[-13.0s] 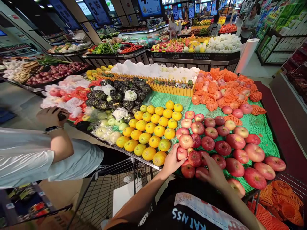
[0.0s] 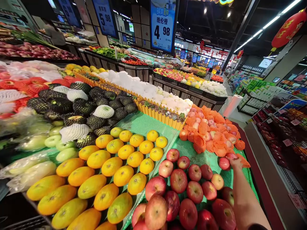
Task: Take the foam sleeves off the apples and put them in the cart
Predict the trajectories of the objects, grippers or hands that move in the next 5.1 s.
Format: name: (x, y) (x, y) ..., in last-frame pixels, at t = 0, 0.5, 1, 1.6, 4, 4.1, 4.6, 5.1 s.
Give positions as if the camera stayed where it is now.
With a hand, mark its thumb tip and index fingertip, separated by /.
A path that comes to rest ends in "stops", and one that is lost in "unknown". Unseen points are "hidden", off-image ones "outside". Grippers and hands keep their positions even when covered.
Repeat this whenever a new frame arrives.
pinkish-red apple: hidden (244, 158) outside outside outside outside outside outside

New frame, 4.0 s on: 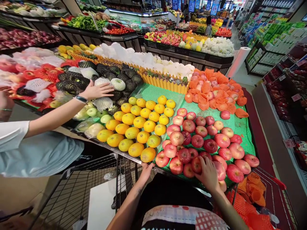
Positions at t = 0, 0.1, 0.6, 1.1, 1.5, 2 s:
right hand: (197, 172)/(197, 157) (200, 175)/(194, 158) (195, 172)/(192, 158) (201, 173)/(190, 160) (207, 171)/(209, 153) (211, 174)/(221, 164)

